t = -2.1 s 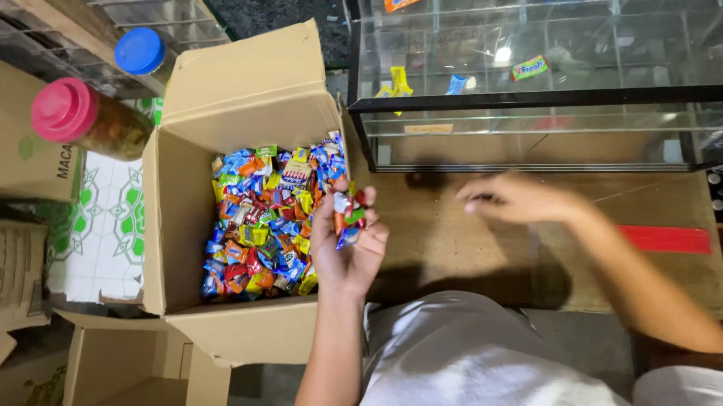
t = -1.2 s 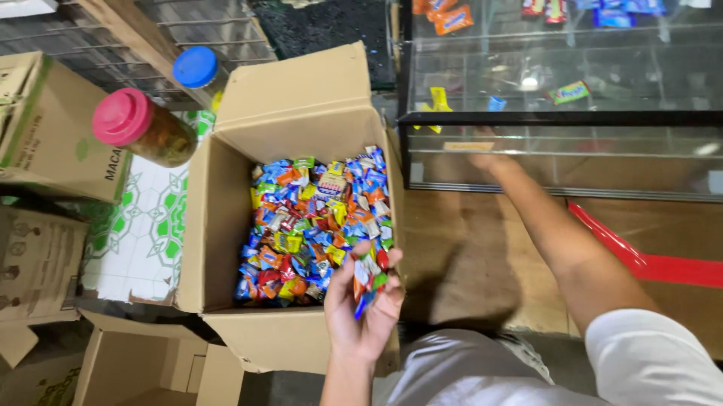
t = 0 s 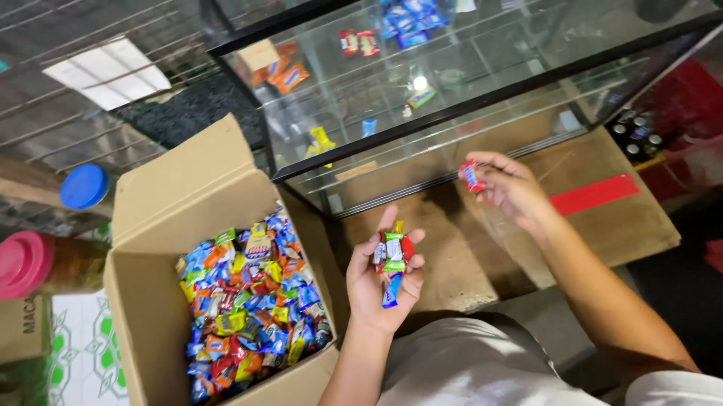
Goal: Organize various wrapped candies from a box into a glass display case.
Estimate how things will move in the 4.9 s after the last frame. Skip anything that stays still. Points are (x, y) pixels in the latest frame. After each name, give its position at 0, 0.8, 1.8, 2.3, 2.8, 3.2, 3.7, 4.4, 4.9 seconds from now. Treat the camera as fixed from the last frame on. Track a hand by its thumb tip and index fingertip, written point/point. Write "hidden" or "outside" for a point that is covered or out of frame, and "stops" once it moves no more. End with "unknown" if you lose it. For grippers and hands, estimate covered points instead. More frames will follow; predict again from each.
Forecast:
small handful of mixed candies: (392, 257) (411, 252) (441, 219) (452, 222) (453, 226) (447, 228) (446, 218) stops
red candy with blue label: (471, 176) (477, 151) (469, 95) (465, 102) stops
red wrapped candy: (407, 247) (422, 234) (453, 205) (461, 209) (502, 159) (498, 91) (483, 120) stops
green and white candy: (393, 251) (418, 247) (448, 220) (460, 223) (466, 220) (459, 226) (457, 213) (557, 58) outside
yellow wrapped candy: (398, 229) (410, 233) (441, 198) (451, 202) (455, 206) (448, 208) (447, 197) (455, 198) (453, 200)
dark red and white candy: (378, 255) (397, 251) (421, 217) (432, 221) (435, 222) (430, 227) (428, 215) (434, 212) (435, 209)
orange wrapped candy: hidden (402, 243) (430, 214) (442, 216) (445, 218) (438, 222) (437, 211) (443, 209) (443, 206)
dark blue wrapped candy: (391, 290) (414, 281) (440, 252) (450, 252) (453, 254) (448, 259) (448, 246) stops
left hand: (372, 240)/(393, 208) (394, 237)/(411, 208) (420, 200)/(440, 174) (432, 202)/(450, 178) (436, 206)/(455, 180) (429, 212)/(447, 186) (429, 198)/(447, 171) stops
right hand: (480, 175)/(469, 158) (488, 146)/(483, 137) (481, 92)/(485, 90) (480, 198)/(475, 193) (523, 159)/(525, 155) (507, 93)/(511, 87) (495, 159)/(489, 168) (587, 46)/(584, 51) outside

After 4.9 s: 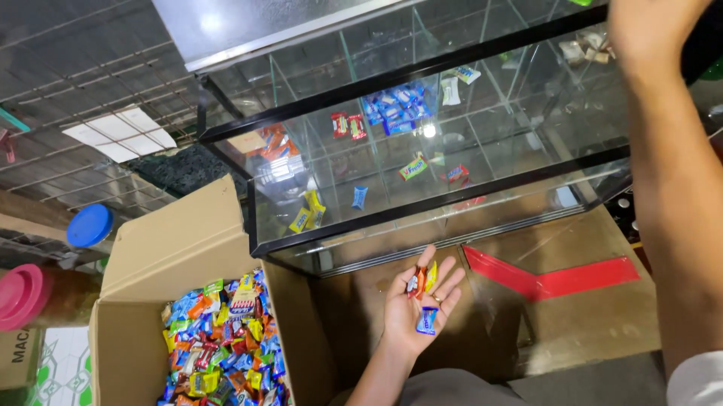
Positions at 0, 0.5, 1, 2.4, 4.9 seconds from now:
small handful of mixed candies: (424, 293) (427, 289) (406, 293) (341, 330) (363, 309)
green and white candy: (583, 2) (557, 37) (533, 69) stops
yellow wrapped candy: (430, 276) (436, 274) (416, 275) (282, 216) (280, 213)
dark red and white candy: (412, 284) (416, 282) (397, 284) (338, 320) (322, 131)
orange wrapped candy: (420, 282) (424, 280) (406, 281) (356, 313) (376, 287)
dark blue wrapped candy: (427, 320) (430, 317) (411, 321) (348, 352) (360, 335)
left hand: (411, 270)/(430, 248) (415, 267)/(436, 246) (393, 271)/(410, 246) (319, 308)/(340, 283) (322, 275)/(350, 247)

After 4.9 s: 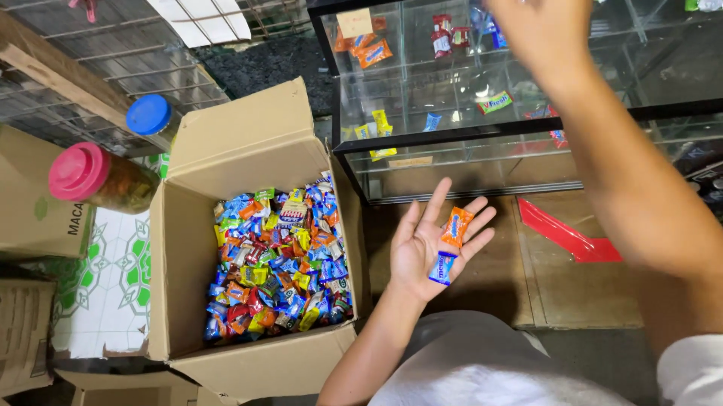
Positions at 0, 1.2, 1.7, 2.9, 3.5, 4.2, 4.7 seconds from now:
orange wrapped candy: (455, 227) outside (363, 51) stops
dark blue wrapped candy: (443, 268) (427, 257) (427, 251) outside hidden hidden hidden
left hand: (415, 201)/(448, 178) (397, 199)/(431, 182) (399, 195)/(431, 179) (390, 207)/(418, 201) (382, 205)/(404, 198) (221, 270)/(237, 254) (259, 248)/(239, 220)
right hand: outside outside (410, 35)/(404, 34) outside outside (378, 237)/(374, 229) (379, 275)/(373, 268)

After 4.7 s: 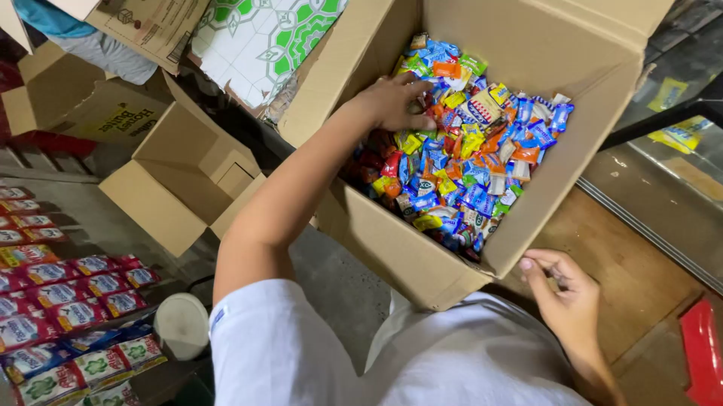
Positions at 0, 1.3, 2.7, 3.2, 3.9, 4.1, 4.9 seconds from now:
large handful of mixed candies: hidden hidden (475, 139) (589, 188) (677, 328) (680, 321) (617, 273)
yellow wrapped candy: hidden hidden (465, 78) (580, 141) (647, 313) (649, 305) (669, 107)
light blue wrapped candy: hidden hidden hidden hidden outside outside (701, 267)
light blue wrapped candy: hidden hidden hidden (545, 216) (623, 322) (627, 317) (569, 275)
green and white candy: hidden hidden hidden (590, 150) (692, 304) (698, 296) (630, 243)
left hand: (431, 129)/(432, 82) (454, 221)/(470, 188) (477, 108)/(478, 115) (614, 179)/(614, 197) (704, 344)/(692, 341) (715, 336)/(698, 337) (644, 277)/(635, 286)
right hand: (529, 265)/(528, 254) (539, 272)/(537, 262) (533, 280)/(531, 271) (564, 287)/(563, 278) outside outside (685, 149)/(712, 123)

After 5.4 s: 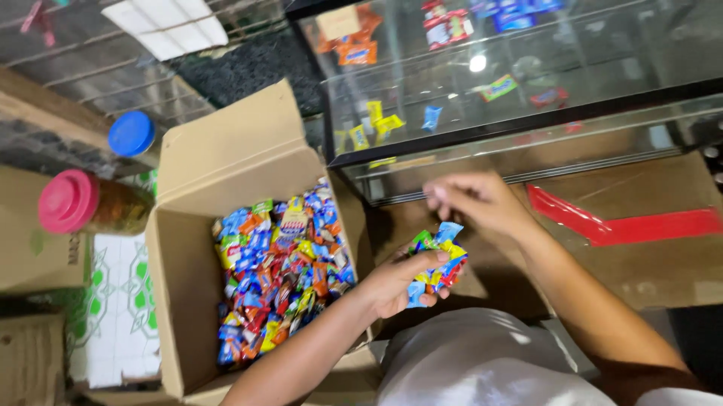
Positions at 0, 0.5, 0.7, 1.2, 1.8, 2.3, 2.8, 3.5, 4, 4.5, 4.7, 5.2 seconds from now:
large handful of mixed candies: (435, 263) (514, 260) (521, 263) (468, 258) (430, 240) (433, 243) (417, 234) (415, 233) (418, 231) (433, 246) (433, 247) (419, 238)
light blue wrapped candy: (448, 232) (519, 231) (529, 223) (468, 141) (449, 103) (445, 108) stops
light blue wrapped candy: (416, 294) (481, 286) (489, 285) (447, 286) (421, 271) (423, 272) (422, 265) (465, 170) (433, 121) (435, 153) stops
yellow wrapped candy: (453, 250) (530, 252) (536, 250) (478, 236) (438, 214) (441, 217) (417, 206) (418, 207) (424, 205) (444, 220) (441, 204) (407, 122)
green and white candy: (421, 240) (505, 232) (514, 231) (455, 228) (412, 215) (416, 216) (394, 215) (395, 216) (396, 212) (416, 221) (413, 220) (401, 215)
left hand: (445, 255)/(456, 258) (528, 254)/(536, 261) (536, 251)/(545, 264) (476, 243)/(491, 254) (431, 220)/(448, 226) (432, 221)/(452, 229) (411, 211)/(433, 217) (409, 211)/(430, 221) (412, 210)/(435, 217) (431, 223)/(448, 230) (429, 224)/(445, 228) (419, 217)/(430, 218)
right hand: (442, 192)/(429, 186) (542, 229)/(527, 221) (560, 218)/(548, 209) (489, 146)/(486, 139) (458, 130)/(458, 111) (472, 222)/(460, 206) (429, 284)/(418, 259) (477, 181)/(471, 176) (462, 140)/(460, 122) (454, 221)/(445, 212) (455, 202)/(451, 194) (407, 153)/(403, 143)

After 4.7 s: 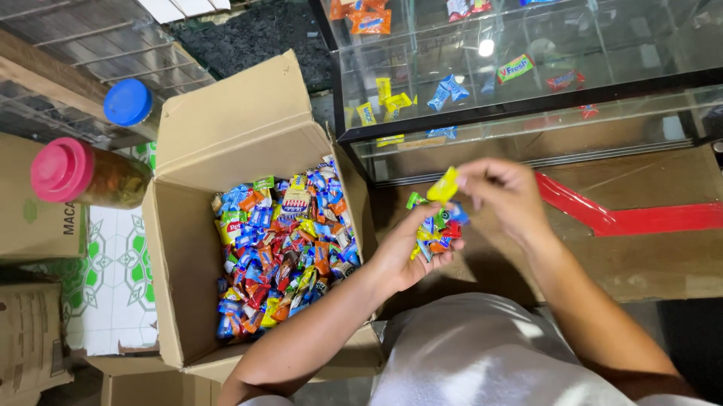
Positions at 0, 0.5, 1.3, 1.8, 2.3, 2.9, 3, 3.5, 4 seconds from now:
large handful of mixed candies: (435, 229) (421, 219) (406, 210) (406, 213) (410, 211) (419, 209) (423, 209) (456, 204) (477, 228)
yellow wrapped candy: (444, 186) (415, 97) (387, 67) stops
dark blue wrapped candy: (458, 214) hidden hidden (432, 209) outside outside stops
green and white candy: (416, 201) (404, 195) (386, 187) (386, 188) (389, 187) (400, 184) (405, 185) (439, 173) (475, 202)
left hand: (433, 205)/(448, 210) (422, 197)/(433, 200) (401, 187)/(413, 187) (401, 188)/(416, 190) (405, 189)/(415, 191) (416, 188)/(426, 190) (421, 188)/(432, 191) (457, 181)/(469, 185) (494, 224)/(496, 224)
right hand: (461, 184)/(456, 175) (414, 130)/(410, 120) (421, 216)/(421, 185) (432, 215)/(429, 197) outside outside (619, 79)/(618, 69) (524, 299)/(519, 290) (535, 242)/(526, 240)

